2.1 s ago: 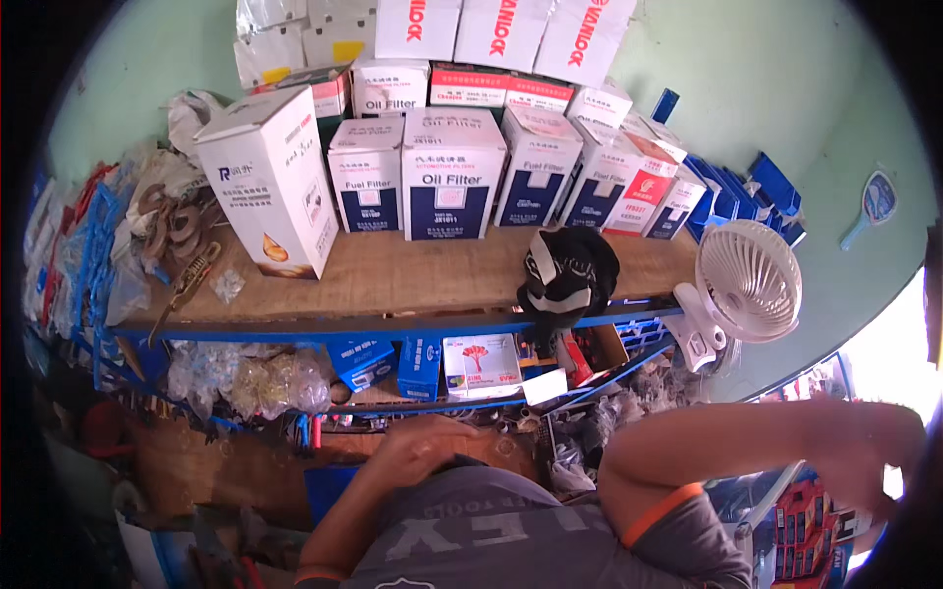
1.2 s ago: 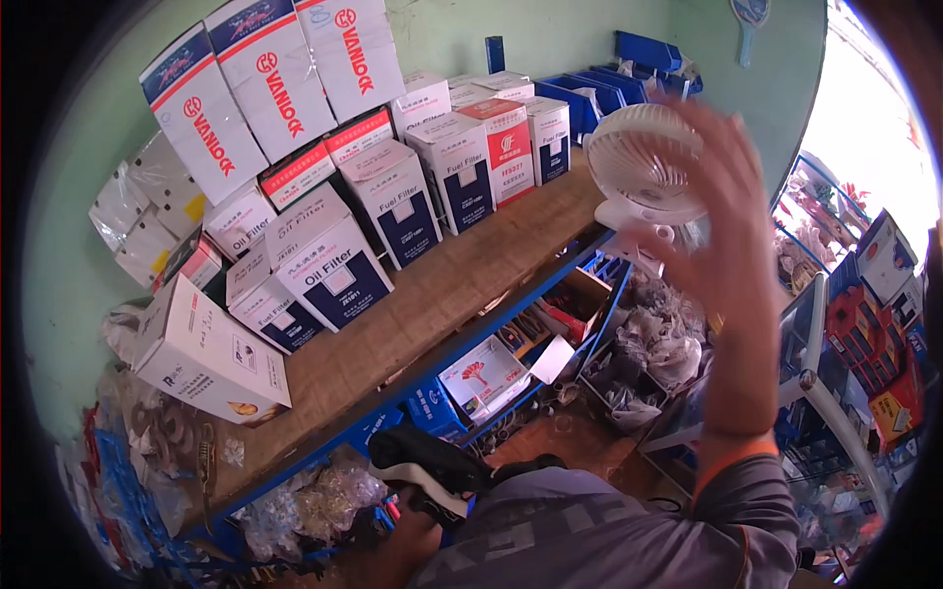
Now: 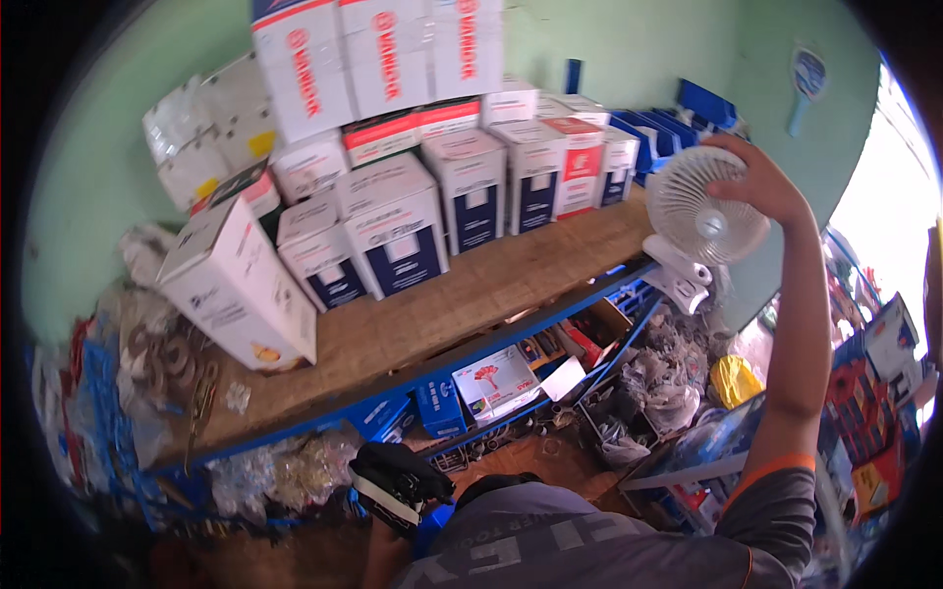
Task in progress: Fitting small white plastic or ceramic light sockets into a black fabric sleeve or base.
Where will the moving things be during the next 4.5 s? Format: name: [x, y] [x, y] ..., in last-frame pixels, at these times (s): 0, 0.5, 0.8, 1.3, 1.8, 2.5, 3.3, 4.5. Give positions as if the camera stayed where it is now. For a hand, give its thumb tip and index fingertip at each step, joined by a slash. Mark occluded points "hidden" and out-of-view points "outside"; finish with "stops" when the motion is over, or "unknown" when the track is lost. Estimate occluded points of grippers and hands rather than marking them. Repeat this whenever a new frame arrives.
black cloth with grey band: [398, 483] [357, 500] [345, 495] [347, 558] outside outside [623, 573] [569, 586]
white clip-on fan: [706, 208] [691, 228] [691, 228] hidden hidden hidden hidden hidden
green plastic basket: hidden hidden hidden outside outside outside outside [403, 541]
left hand: [400, 461]/[426, 465] [340, 490]/[361, 484] [359, 505]/[320, 483] [355, 565]/[340, 561] outside outside [629, 562]/outside [573, 581]/outside
right hand: [711, 194]/[704, 149] [718, 248]/[726, 200] [363, 518]/[318, 491] [351, 550]/[335, 553] outside outside outside [440, 522]/[432, 521]

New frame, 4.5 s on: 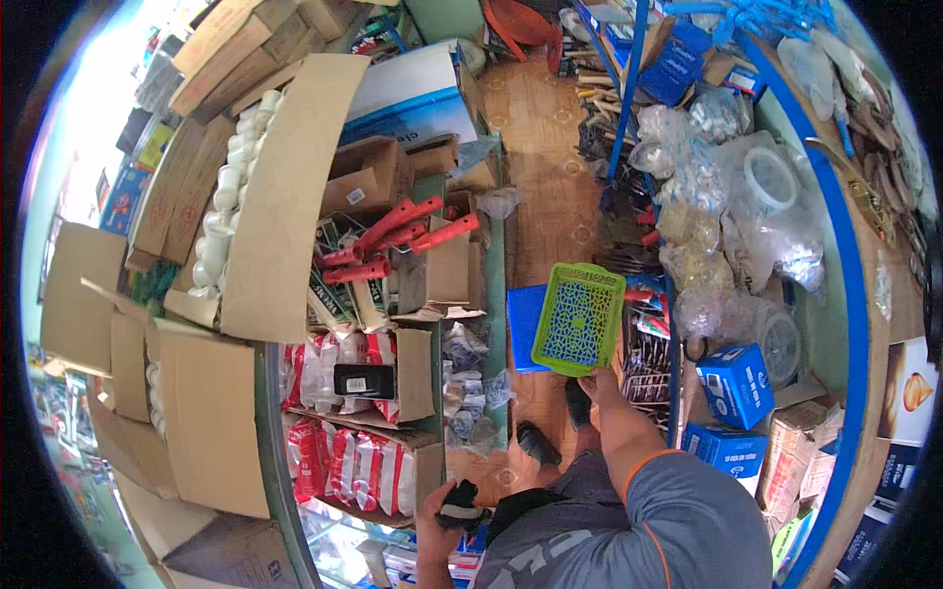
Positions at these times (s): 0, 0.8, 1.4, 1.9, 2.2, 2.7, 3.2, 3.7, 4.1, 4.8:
black cloth with grey band: [461, 505] [448, 502] [399, 508] [409, 391] [265, 196] [242, 292] [260, 229] [275, 229] [277, 240] [357, 303]
green plastic basket: [578, 320] [563, 321] [545, 347] stops
white light socket with wire: hidden hidden hidden hidden hidden hidden hidden hidden [213, 226] [323, 349]
left hand: [465, 512]/[453, 485] [449, 512]/[435, 486] [387, 517]/[371, 498] [460, 512]/[455, 497] [526, 537]/[529, 534] [520, 531]/[525, 527] [515, 524]/[522, 522] [521, 523]/[531, 521] [458, 513]/[470, 508] [350, 534]/[391, 472]
right hand: [586, 368]/[588, 358] [587, 349]/[605, 340] [425, 296]/[410, 274] [446, 405]/[402, 371] [259, 209]/[232, 172] [195, 297]/[179, 279] [212, 223]/[183, 226] [229, 248]/[217, 234] [226, 228]/[224, 220] [353, 331]/[299, 315]

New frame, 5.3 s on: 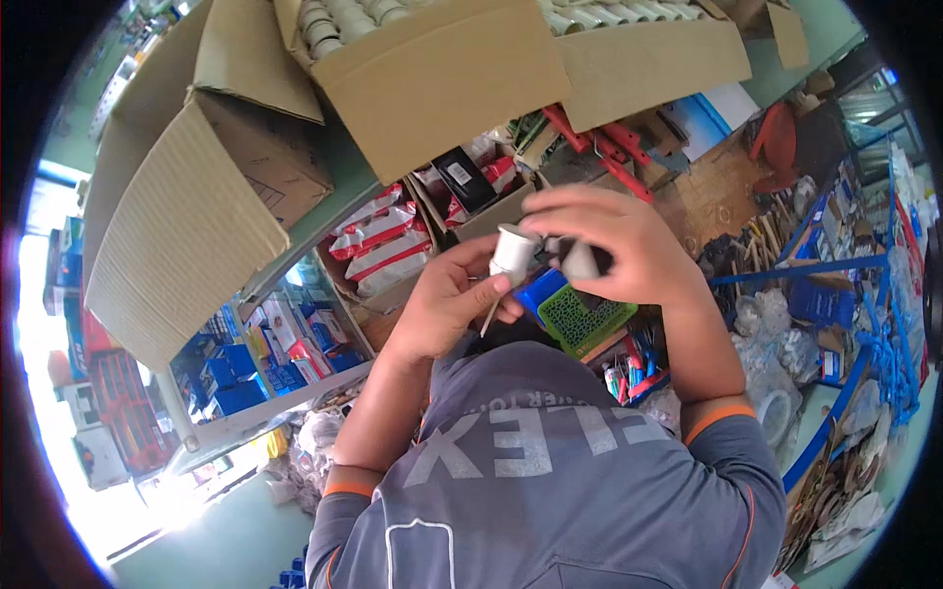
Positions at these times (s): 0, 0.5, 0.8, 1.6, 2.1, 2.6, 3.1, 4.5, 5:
black cloth with grey band: [581, 259] [560, 244] [644, 232] [635, 276] [589, 330] [629, 414] [607, 357] [632, 371] [698, 397]
white light socket with wire: [511, 255] [553, 233] [583, 218] [599, 232] [615, 265] [614, 219] hidden [636, 336] [633, 295]
left hand: [509, 278]/[514, 248] [541, 241]/[541, 197] [570, 254]/[571, 203] [582, 272]/[609, 238] [606, 278]/[616, 269] [593, 206]/[607, 216] [620, 350]/[635, 341] [617, 351]/[654, 309] [618, 313]/[651, 275]
right hand: [572, 269]/[548, 228] [535, 265]/[567, 173] [638, 187]/[587, 157] [655, 248]/[651, 206] [592, 333]/[622, 288] [662, 397]/[653, 358] [601, 356]/[655, 309] [609, 333]/[640, 300] [717, 368]/[745, 350]

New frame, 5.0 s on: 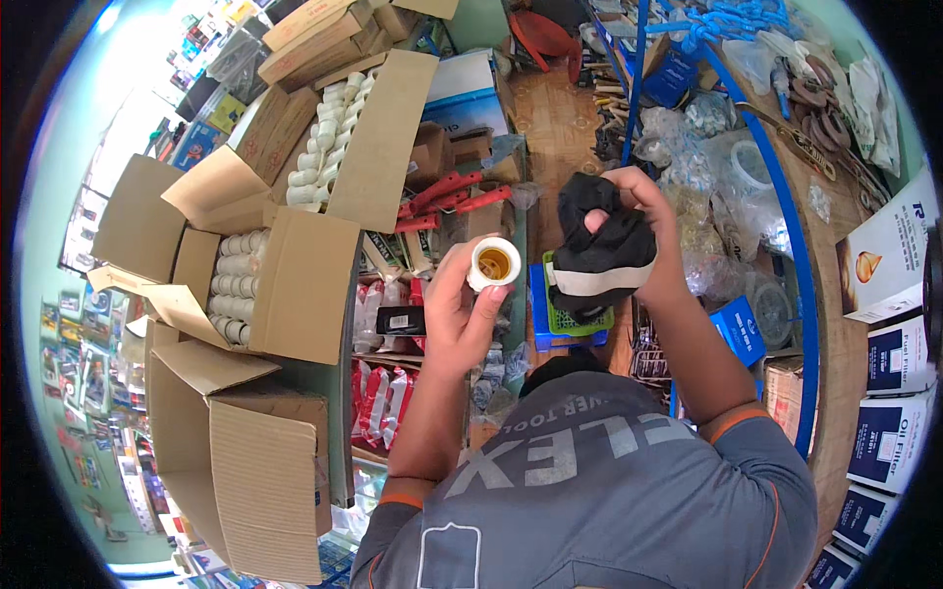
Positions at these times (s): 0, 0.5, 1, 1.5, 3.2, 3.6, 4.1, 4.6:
black cloth with grey band: [600, 250] [573, 293] [578, 304] [575, 286] [567, 260] [535, 250] [530, 235] [556, 221]
white light socket with wire: [494, 265] [540, 300] [532, 306] [526, 287] [521, 219] [499, 236] [509, 241] [519, 246]
left hand: [499, 283]/[489, 245] [548, 317]/[543, 292] [543, 320]/[546, 295] [537, 310]/[539, 282] [529, 242]/[524, 211] [511, 241]/[518, 227] [502, 249]/[517, 226] [525, 277]/[524, 254]
right hand: [578, 225]/[584, 191] [574, 280]/[553, 262] [565, 298]/[559, 266] [562, 281]/[562, 248] [531, 236]/[523, 215] [533, 253]/[497, 168] [517, 248]/[506, 194] [525, 241]/[506, 194]

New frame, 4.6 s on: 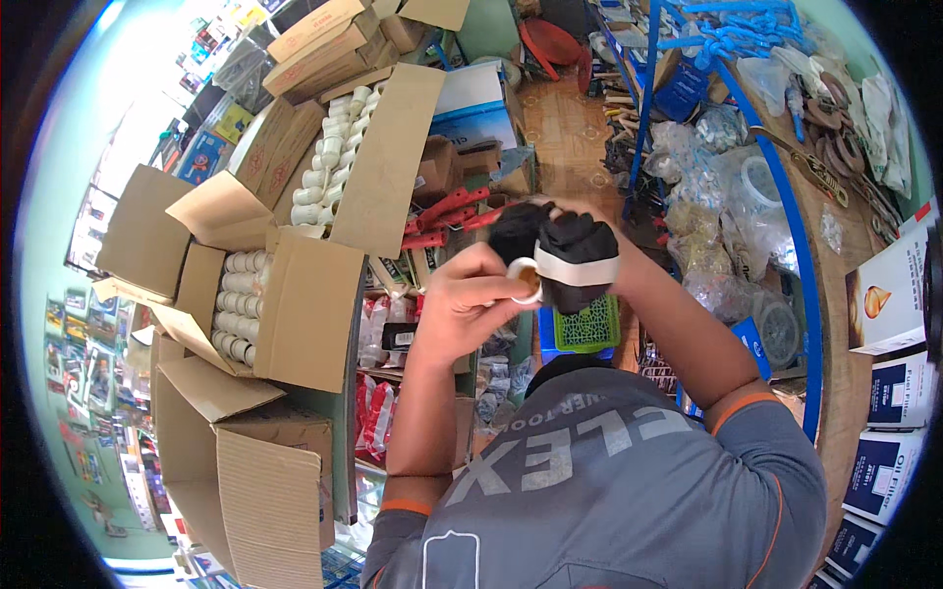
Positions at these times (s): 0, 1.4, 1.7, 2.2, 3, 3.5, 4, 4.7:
black cloth with grey band: [563, 253] [540, 278] [550, 296] [521, 322] [539, 373] [598, 335] [593, 342] [536, 228]
white light socket with wire: [525, 280] [503, 281] [451, 280] [477, 319] [476, 388] [586, 305] [597, 334] [597, 334]
left hand: [529, 310]/[529, 289] [502, 304]/[500, 288] [443, 291]/[440, 289] [466, 329]/[462, 323] [467, 390]/[462, 385] [505, 431]/[466, 413] [469, 446]/[452, 433] [373, 156]/[362, 146]
right hand: [531, 273]/[512, 224] [512, 295]/[507, 280] [526, 299]/[517, 293] [512, 323]/[497, 308] [538, 378]/[510, 361] [584, 324]/[580, 327] [586, 329]/[584, 326] [545, 208]/[523, 209]

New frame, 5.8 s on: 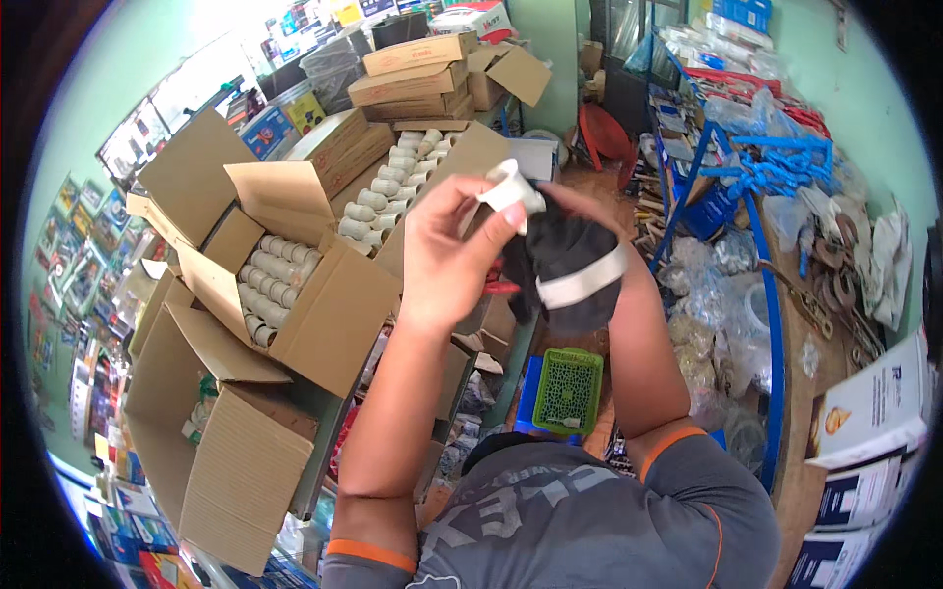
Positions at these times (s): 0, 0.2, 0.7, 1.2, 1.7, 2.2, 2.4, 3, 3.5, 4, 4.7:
black cloth with grey band: [566, 265] [541, 362] [553, 381] [559, 398] [559, 431] [578, 410] [623, 404] [635, 422] [664, 407] [650, 417] [679, 427]
white light socket with wire: [510, 193] [515, 303] [377, 247] [540, 354] [523, 405] [557, 408] [570, 408] [606, 409] [631, 418] [582, 456] [636, 414]
left hand: [511, 213]/[503, 198] [514, 332]/[503, 312] [387, 248]/[383, 234] [547, 388]/[547, 370] [512, 412]/[507, 407] [542, 422]/[561, 390] [556, 435]/[582, 413] [574, 429]/[588, 397] [586, 428]/[597, 439] [542, 457]/[526, 488] [595, 417]/[596, 440]
right hand: [542, 221]/[517, 196] [506, 329]/[495, 295] [551, 370]/[564, 326] [526, 395]/[563, 311] [550, 429]/[550, 374] [610, 369]/[578, 338] [631, 378]/[632, 349] [633, 378]/[628, 362] [649, 390]/[626, 379] [644, 385]/[624, 392] [655, 379]/[659, 369]

